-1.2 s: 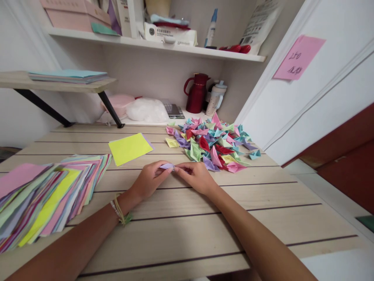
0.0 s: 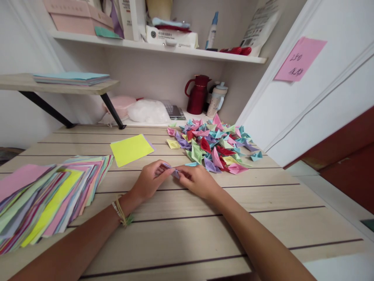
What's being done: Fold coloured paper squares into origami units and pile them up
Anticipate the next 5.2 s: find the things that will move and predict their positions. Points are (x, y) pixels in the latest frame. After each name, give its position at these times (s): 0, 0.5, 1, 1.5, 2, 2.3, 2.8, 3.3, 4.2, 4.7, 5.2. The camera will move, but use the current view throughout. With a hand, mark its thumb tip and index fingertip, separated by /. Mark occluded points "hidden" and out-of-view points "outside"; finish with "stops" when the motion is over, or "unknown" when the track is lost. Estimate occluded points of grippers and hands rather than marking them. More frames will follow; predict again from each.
left hand: (172, 171)/(172, 171) (172, 172)/(174, 172) (170, 168)/(173, 167) (171, 169)/(172, 167) (173, 171)/(174, 180) (174, 173)/(174, 175) (169, 168)/(170, 166) (168, 167)/(168, 165) (170, 169)/(172, 165) (172, 173)/(175, 163) (168, 173)/(176, 171)
right hand: (180, 177)/(174, 175) (179, 174)/(174, 173) (181, 171)/(178, 170) (181, 172)/(174, 166) (180, 174)/(170, 165) (180, 175)/(170, 163) (176, 173)/(177, 169) (176, 170)/(174, 167) (178, 171)/(172, 161) (180, 171)/(173, 163) (177, 170)/(179, 165)

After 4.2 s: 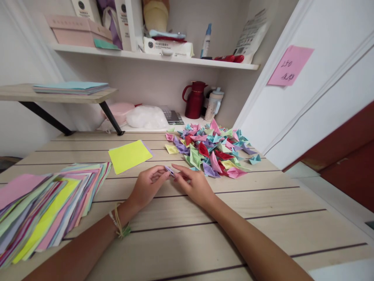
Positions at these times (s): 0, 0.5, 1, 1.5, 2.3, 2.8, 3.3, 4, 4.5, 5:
purple origami piece: (171, 171) (174, 174) (172, 176) (172, 181) (170, 182) (170, 184) (169, 181) (171, 182) (169, 172) (211, 150)
left hand: (169, 175)/(170, 171) (170, 179)/(174, 169) (167, 179)/(175, 177) (170, 179)/(171, 179) (168, 176)/(169, 179) (168, 177)/(170, 181) (166, 175)/(166, 177) (173, 181)/(172, 180) (169, 176)/(167, 171) (140, 165)/(135, 160)
right hand: (176, 177)/(171, 167) (179, 177)/(171, 169) (176, 176)/(178, 171) (173, 181)/(171, 180) (175, 180)/(171, 177) (176, 181)/(173, 180) (176, 181)/(174, 182) (174, 180)/(174, 183) (174, 177)/(175, 171) (218, 149)/(219, 146)

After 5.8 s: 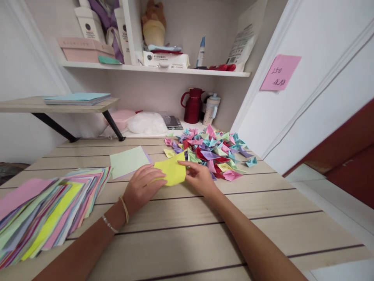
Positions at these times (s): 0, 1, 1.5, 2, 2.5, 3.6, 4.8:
yellow paper square: (171, 169) (162, 161) (162, 173) (162, 163) (163, 161) (166, 169) (172, 179)
left hand: (160, 186)/(167, 184) (155, 168)/(142, 166) (157, 169)/(146, 166) (165, 181)/(162, 175) (162, 173)/(159, 162) (164, 177)/(161, 167) (166, 180)/(165, 179)
right hand: (182, 176)/(178, 163) (181, 171)/(183, 154) (176, 185)/(177, 156) (175, 179)/(171, 177) (173, 178)/(174, 175) (177, 173)/(175, 165) (174, 179)/(172, 172)

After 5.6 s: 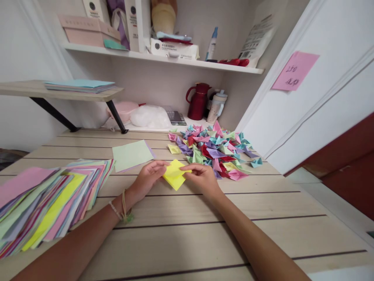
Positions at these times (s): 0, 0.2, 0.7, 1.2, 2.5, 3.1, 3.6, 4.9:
left hand: (167, 168)/(169, 166) (170, 174)/(169, 169) (171, 176)/(169, 170) (170, 172)/(170, 172) (170, 174)/(176, 167) (169, 173)/(173, 177) (170, 172)/(170, 162) (171, 174)/(170, 172)

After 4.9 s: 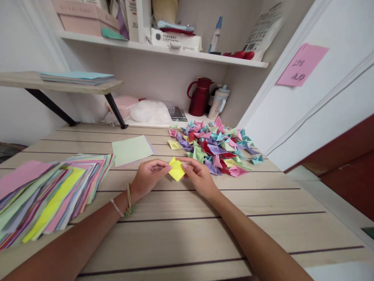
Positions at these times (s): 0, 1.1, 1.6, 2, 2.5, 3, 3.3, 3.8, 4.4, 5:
yellow paper square: (176, 169) (173, 170) (173, 170) (171, 170) (176, 173) (176, 169) (174, 170) (172, 177) (171, 171) (174, 168)
left hand: (171, 170)/(170, 168) (172, 170)/(171, 172) (171, 168)/(170, 172) (172, 169)/(175, 167) (176, 178)/(178, 166) (174, 174)/(175, 176) (172, 170)/(171, 169) (172, 172)/(175, 175) (168, 164)/(169, 166) (176, 178)/(175, 161)
right hand: (182, 167)/(177, 163) (178, 174)/(177, 171) (177, 177)/(174, 166) (178, 175)/(175, 169) (181, 174)/(175, 162) (184, 171)/(176, 166) (178, 174)/(174, 167) (177, 174)/(174, 174) (178, 175)/(175, 175) (180, 173)/(178, 173)

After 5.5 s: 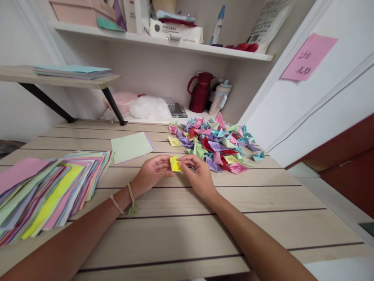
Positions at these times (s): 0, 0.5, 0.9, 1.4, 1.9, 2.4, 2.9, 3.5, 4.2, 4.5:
yellow paper square: (175, 164) (171, 166) (170, 167) (168, 163) (172, 162) (175, 169) (176, 173) (171, 168) (169, 166) (169, 166)
left hand: (175, 175)/(174, 160) (174, 175)/(172, 166) (174, 176)/(171, 168) (172, 169)/(168, 164) (172, 168)/(172, 156) (176, 175)/(176, 160) (177, 178)/(176, 160) (175, 173)/(169, 151) (173, 167)/(170, 152) (173, 167)/(174, 162)
right hand: (182, 164)/(179, 161) (177, 170)/(173, 167) (176, 172)/(170, 171) (177, 169)/(177, 161) (180, 169)/(176, 164) (180, 167)/(178, 163) (180, 170)/(177, 171) (178, 173)/(170, 167) (179, 167)/(179, 157) (177, 169)/(176, 168)

